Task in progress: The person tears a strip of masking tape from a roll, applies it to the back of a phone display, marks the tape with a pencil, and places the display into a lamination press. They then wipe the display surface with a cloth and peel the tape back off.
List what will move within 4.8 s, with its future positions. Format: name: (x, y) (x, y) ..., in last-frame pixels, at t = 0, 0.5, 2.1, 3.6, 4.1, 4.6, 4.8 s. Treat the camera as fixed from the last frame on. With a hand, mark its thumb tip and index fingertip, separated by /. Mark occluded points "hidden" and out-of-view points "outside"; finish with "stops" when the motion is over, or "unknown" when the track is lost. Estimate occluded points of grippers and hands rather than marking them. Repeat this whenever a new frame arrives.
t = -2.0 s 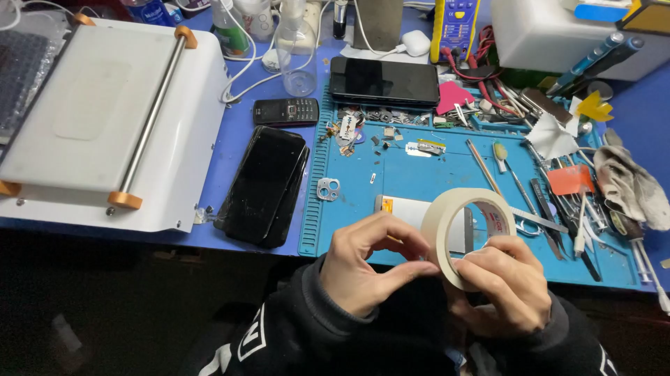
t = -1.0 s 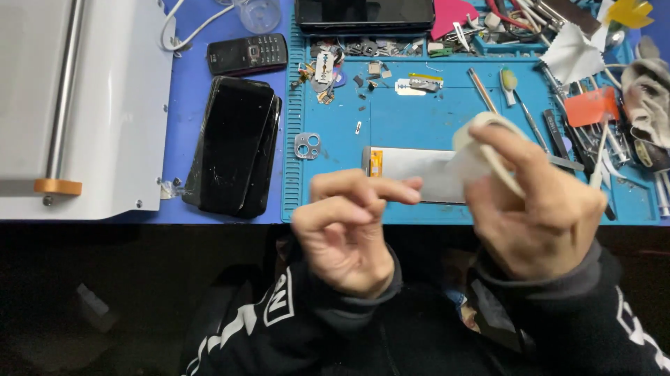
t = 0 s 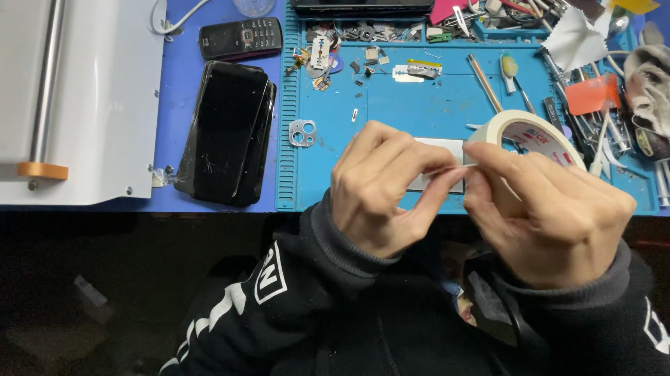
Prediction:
left hand: (453, 169)/(445, 166) (459, 176)/(463, 154) (441, 217)/(403, 115) (418, 209)/(406, 164) (419, 209)/(398, 176) (422, 198)/(414, 166) (426, 202)/(414, 161)
right hand: (477, 171)/(480, 142) (473, 178)/(471, 153) unknown

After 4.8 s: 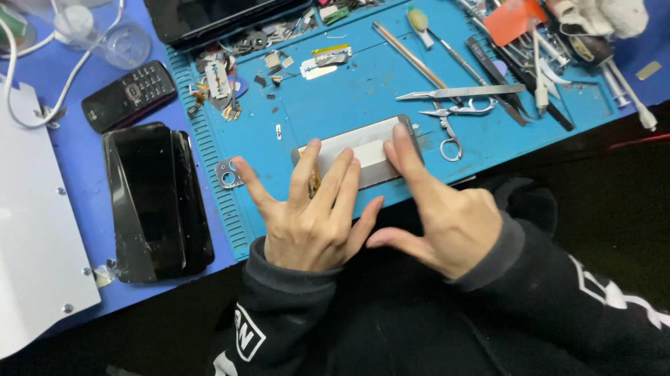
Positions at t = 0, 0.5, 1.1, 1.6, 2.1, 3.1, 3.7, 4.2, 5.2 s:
orange striped pen: (411, 59) (411, 59) (409, 68) (448, 19) (415, 93) (410, 110) (411, 109) (414, 110) (418, 112)
metal scalpel: (463, 92) (456, 95) (424, 107) (449, 98) stops
left hand: (374, 201)/(348, 163) (382, 208)/(354, 163) (380, 208)/(352, 165) (366, 209)/(338, 177) (353, 209)/(327, 183) (344, 204)/(325, 186) stops
right hand: (377, 242)/(411, 129) (506, 102)/(527, 68) (444, 77)/(453, 57) (456, 36)/(452, 34) (351, 152)/(356, 130) (346, 148)/(361, 140) (349, 145)/(366, 138) (353, 144)/(371, 135) (358, 143)/(377, 134)

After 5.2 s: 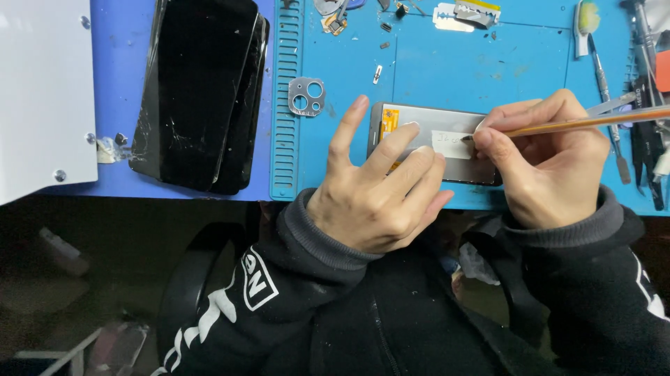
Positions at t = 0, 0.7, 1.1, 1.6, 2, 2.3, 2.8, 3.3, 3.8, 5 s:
strip of masking tape: (452, 145) (452, 145) (449, 152) (477, 185) hidden hidden hidden hidden hidden hidden
phone display with orange flex cable: (438, 144) (438, 144) (435, 150) (472, 178) (449, 308) (440, 248) (435, 167) (423, 149) (405, 148) (405, 148)
orange striped pen: (571, 125) (632, 153) outside outside outside (624, 238) (597, 238) (618, 248) (561, 126) (487, 124)
left hand: (440, 195)/(428, 162) (447, 190)/(450, 135) (444, 193)/(432, 110) (461, 179)/(503, 147) (523, 298)/(572, 321) (492, 263)/(516, 280) (458, 220)/(469, 137) (438, 205)/(444, 116) (408, 219)/(400, 180) (396, 209)/(411, 193)
right hand: (482, 131)/(515, 131) (565, 131)/(592, 130) (639, 189)/(662, 195) outside (583, 202)/(529, 152) (503, 193)/(480, 151) (507, 207)/(521, 134) (549, 209)/(579, 137) (467, 131)/(463, 122) (423, 130)/(443, 125)

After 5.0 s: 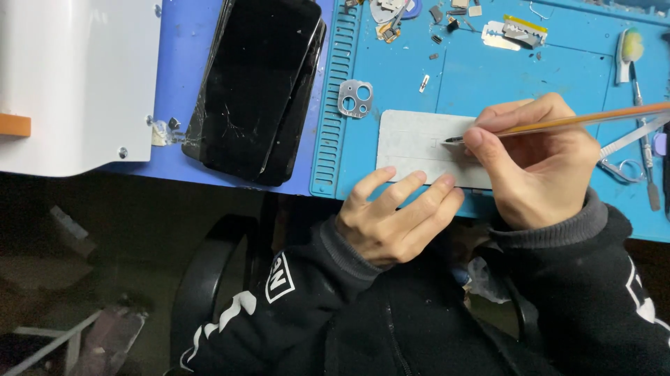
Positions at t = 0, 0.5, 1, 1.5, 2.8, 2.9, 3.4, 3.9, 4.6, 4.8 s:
strip of masking tape: hidden hidden hidden hidden hidden hidden hidden (493, 182) (488, 208) (489, 208)
phone display with orange flex cable: (440, 149) (440, 149) (440, 149) (440, 149) (440, 149) (440, 150) (450, 124) (477, 126) (487, 148) (486, 146)
orange striped pen: (560, 122) (559, 128) (562, 125) (573, 124) outside outside stops
left hand: (436, 206)/(454, 191) (436, 205)/(454, 191) (438, 205)/(455, 190) (438, 207)/(455, 191) (424, 199)/(474, 116) (426, 198)/(477, 126) (456, 151)/(426, 138) (430, 161)/(446, 168) (421, 212)/(431, 207) (424, 219)/(432, 213)
right hand: (472, 130)/(494, 126) (478, 136)/(504, 132) (481, 133)/(508, 128) (482, 135)/(509, 126) outside outside outside (545, 196)/(516, 175) (527, 184)/(506, 191) (529, 182)/(509, 185)

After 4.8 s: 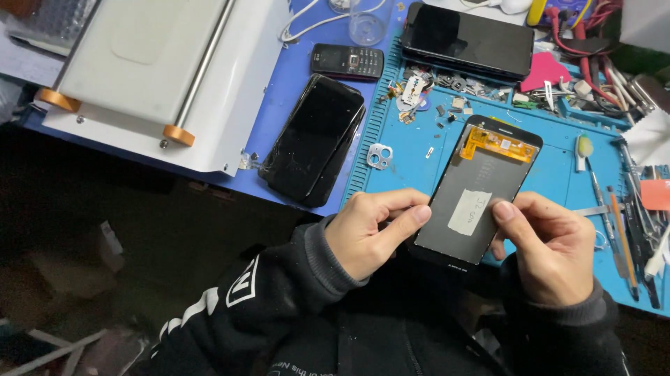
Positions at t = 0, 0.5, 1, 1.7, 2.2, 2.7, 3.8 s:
strip of masking tape: (470, 212) (467, 209) (428, 199) (457, 214) (478, 225) hidden hidden
phone display with orange flex cable: (476, 194) (470, 191) (463, 173) (468, 213) stops
left hand: (426, 215)/(433, 218) (424, 211)/(428, 217) (434, 259)/(397, 162) (437, 255)/(436, 180) (441, 264)/(458, 185) (413, 278)/(419, 216) (154, 186)/(143, 136)
right hand: (502, 207)/(489, 212) (497, 205)/(485, 214) (464, 205)/(464, 217) (519, 258)/(506, 245) outside (632, 201)/(645, 167) outside

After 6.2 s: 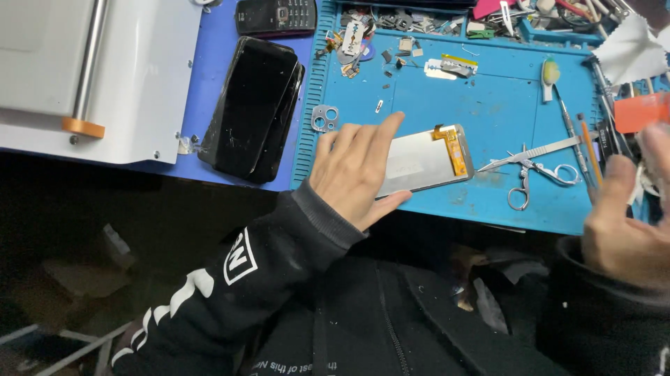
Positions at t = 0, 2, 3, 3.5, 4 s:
strip of masking tape: (406, 166) outside outside outside outside
phone display with orange flex cable: (419, 162) outside outside outside outside
left hand: (405, 194)/(397, 111) (26, 47)/outside (36, 53)/outside outside (15, 242)/outside

